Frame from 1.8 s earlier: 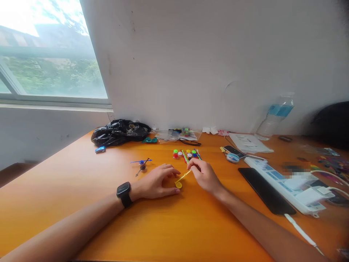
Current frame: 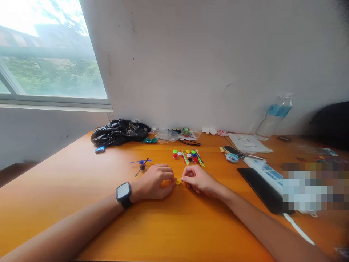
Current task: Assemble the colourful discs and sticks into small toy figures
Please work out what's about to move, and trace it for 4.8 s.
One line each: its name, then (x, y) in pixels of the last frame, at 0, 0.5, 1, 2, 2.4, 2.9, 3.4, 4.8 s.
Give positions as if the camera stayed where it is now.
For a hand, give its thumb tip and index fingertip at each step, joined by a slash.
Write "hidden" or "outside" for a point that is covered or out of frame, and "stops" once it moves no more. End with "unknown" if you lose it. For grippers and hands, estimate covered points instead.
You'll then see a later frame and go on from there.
yellow stick: (178, 182) (177, 182) (177, 182) (178, 183) (183, 184) (181, 180) (169, 183) (147, 166)
yellow disc: (178, 182) (177, 183) (177, 182) (178, 182) (178, 182) (178, 182) (168, 182) (147, 166)
white stick: (185, 156) (185, 156) (185, 156) (185, 156) (187, 162) (187, 161) (188, 166) (185, 158)
left hand: (172, 183)/(175, 186) (173, 184)/(175, 189) (173, 170)/(174, 172) (178, 182)/(182, 174) (180, 189)/(185, 176) (181, 196)/(187, 181) (177, 190)/(174, 184) (172, 178)/(177, 170)
right hand: (180, 179)/(184, 180) (181, 180)/(184, 181) (183, 167)/(184, 170) (189, 170)/(190, 172) (190, 167)/(186, 164) (189, 164)/(188, 166) (189, 164)/(188, 165) (193, 160)/(186, 162)

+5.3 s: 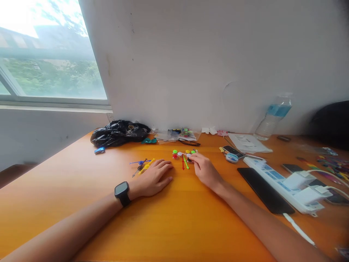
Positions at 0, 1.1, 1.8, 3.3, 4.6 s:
white stick: (186, 155) (181, 174) (177, 173) (181, 180) (180, 179)
white disc: (179, 154) (175, 179) stops
left hand: (172, 178)/(176, 170) (175, 181)/(179, 175) (172, 177)/(177, 176) (179, 187)/(174, 190) (173, 171)/(176, 171)
right hand: (195, 160)/(186, 161) (191, 167)/(188, 175) (182, 173)/(178, 173) (182, 183)/(181, 184) (185, 165)/(185, 170)

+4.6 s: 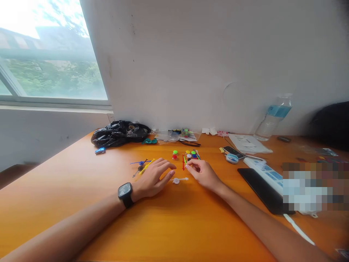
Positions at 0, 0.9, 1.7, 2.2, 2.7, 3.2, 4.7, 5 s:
white stick: (180, 179) (181, 179) (158, 161) (160, 159) (159, 159) stops
white disc: (176, 181) hidden (154, 164) hidden hidden hidden (155, 164) (155, 164)
red stick: (183, 163) (183, 163) (179, 164) (178, 166) (178, 171) (180, 161) hidden hidden
left hand: (173, 172)/(176, 172) (179, 188)/(178, 188) (157, 163)/(154, 159) (161, 164)/(158, 166) (161, 163)/(157, 165) (174, 180)/(179, 167) (179, 193)/(183, 188) (179, 193)/(184, 187)
right hand: (185, 166)/(186, 171) (184, 174)/(184, 176) (183, 176)/(178, 173) (183, 176)/(179, 174) (185, 172)/(182, 177) (188, 166)/(181, 168) (182, 172)/(177, 160) (182, 171)/(178, 158)

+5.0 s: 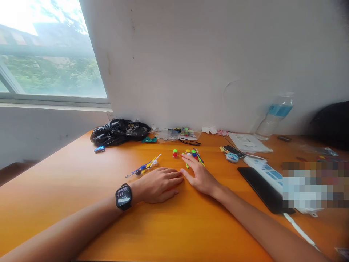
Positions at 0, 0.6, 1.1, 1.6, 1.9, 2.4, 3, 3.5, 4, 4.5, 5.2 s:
red stick: hidden hidden (180, 163) (182, 167) (183, 169) (182, 171) (177, 169) (177, 175) (176, 178) (173, 181) (180, 180)
red disc: (174, 155) (174, 155) (177, 160) (176, 167) (177, 171) (176, 177) stops
left hand: (179, 192)/(184, 186) (178, 192)/(184, 185) (176, 186)/(185, 173) (174, 184)/(180, 165) (175, 183)/(181, 164) (175, 179)/(183, 169) (170, 173)/(179, 168) (175, 177)/(177, 178) (175, 180)/(173, 182) (175, 181)/(174, 183) (177, 181)/(181, 167)
right hand: (182, 170)/(178, 157) (182, 170)/(177, 158) (185, 166)/(180, 165) (187, 170)/(187, 177) (188, 171)/(192, 178) (187, 171)/(191, 177) (182, 168)/(181, 168) (180, 175)/(181, 173) (179, 175)/(181, 173) (178, 176)/(180, 174) (187, 157)/(186, 168)

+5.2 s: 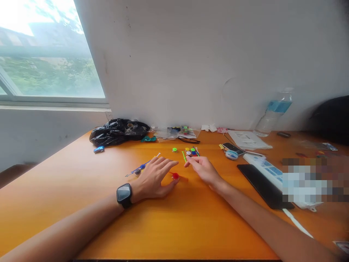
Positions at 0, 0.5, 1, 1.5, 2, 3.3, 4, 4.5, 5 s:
lime green stick: (184, 157) (184, 157) (184, 157) (184, 157) (184, 157) (183, 163) (184, 159) (183, 151) (182, 149)
left hand: (177, 179)/(180, 165) (178, 183)/(181, 168) (175, 179)/(179, 178) (176, 176)/(174, 179) (173, 172)/(176, 165) (180, 189)/(181, 173) stops
right hand: (186, 156)/(185, 166) (186, 158)/(187, 165) (182, 164)/(184, 170) (184, 160)/(184, 165) (191, 151)/(189, 163) (188, 167)/(186, 167) (189, 163)/(188, 165) (193, 158)/(187, 160) (193, 157)/(183, 157)

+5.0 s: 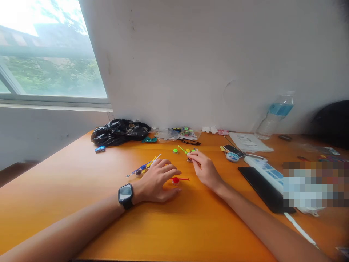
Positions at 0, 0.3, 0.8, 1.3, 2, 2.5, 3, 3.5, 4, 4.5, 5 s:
red stick: (179, 179) (179, 179) (178, 176) (166, 164) (161, 159) stops
red disc: (176, 180) (176, 180) (174, 179) (163, 166) (159, 162) (159, 162) hidden hidden hidden hidden hidden
lime green stick: (183, 150) (182, 149) (181, 152) (181, 152) (181, 153) (181, 152) (181, 153) (184, 161) (183, 160) (185, 169) (182, 166)
lime green disc: (175, 151) (175, 151) (175, 151) (175, 151) (175, 151) (175, 151) (175, 151) (177, 163) (177, 163) (177, 172) (178, 175)
left hand: (181, 190)/(182, 177) (181, 189)/(182, 176) (176, 180)/(177, 181) (167, 166)/(166, 167) (162, 162)/(165, 159) (161, 163)/(164, 156) (166, 166)/(169, 157) (172, 176)/(173, 180) (172, 175)/(175, 172) (174, 176)/(178, 168) (173, 171)/(177, 169)
right hand: (193, 158)/(184, 158) (190, 161)/(182, 155) (184, 165)/(180, 155) (183, 165)/(180, 156) (183, 166)/(180, 156) (183, 165)/(181, 155) (183, 165)/(180, 157) (190, 158)/(189, 164) (190, 158)/(188, 164) (189, 159)/(193, 173) (188, 158)/(189, 167)

